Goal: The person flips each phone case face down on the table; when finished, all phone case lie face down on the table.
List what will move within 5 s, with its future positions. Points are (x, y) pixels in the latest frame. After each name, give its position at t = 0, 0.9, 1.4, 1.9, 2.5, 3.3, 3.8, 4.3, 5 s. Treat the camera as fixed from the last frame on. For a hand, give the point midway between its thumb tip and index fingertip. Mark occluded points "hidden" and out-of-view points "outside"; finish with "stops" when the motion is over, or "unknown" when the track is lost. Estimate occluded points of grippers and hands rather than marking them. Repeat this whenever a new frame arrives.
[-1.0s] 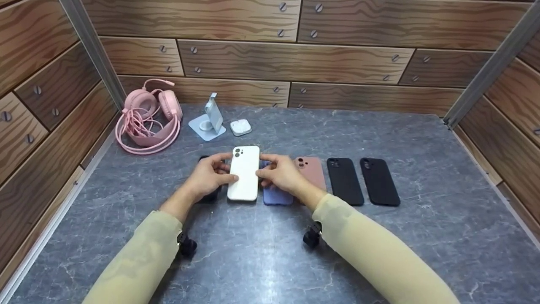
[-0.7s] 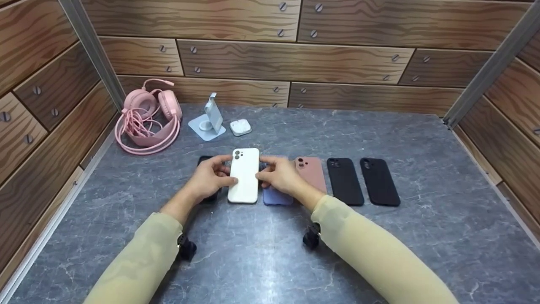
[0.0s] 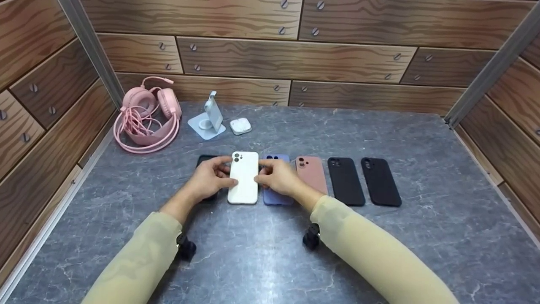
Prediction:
left hand: (244, 174) (243, 173) (230, 161) (211, 164) (212, 173) (210, 173) (207, 170) (214, 163) (218, 164)
right hand: (264, 173) (264, 174) (258, 168) (236, 171) (224, 180) (224, 183) (225, 183) (227, 183) (229, 166)

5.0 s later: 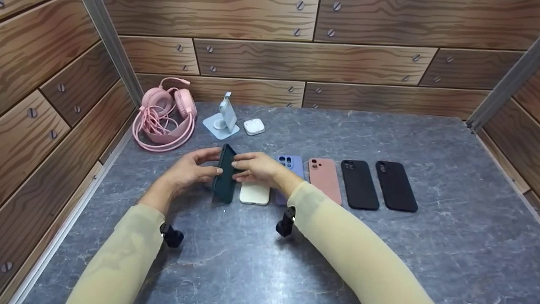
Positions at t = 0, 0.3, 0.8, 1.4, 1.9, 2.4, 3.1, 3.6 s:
left hand: (232, 164) (235, 165) (241, 168) (243, 169) (245, 169) (240, 166) (231, 164) (230, 166)
right hand: (242, 166) (243, 161) (243, 161) (244, 162) (249, 160) (250, 156) (249, 160) (248, 165)

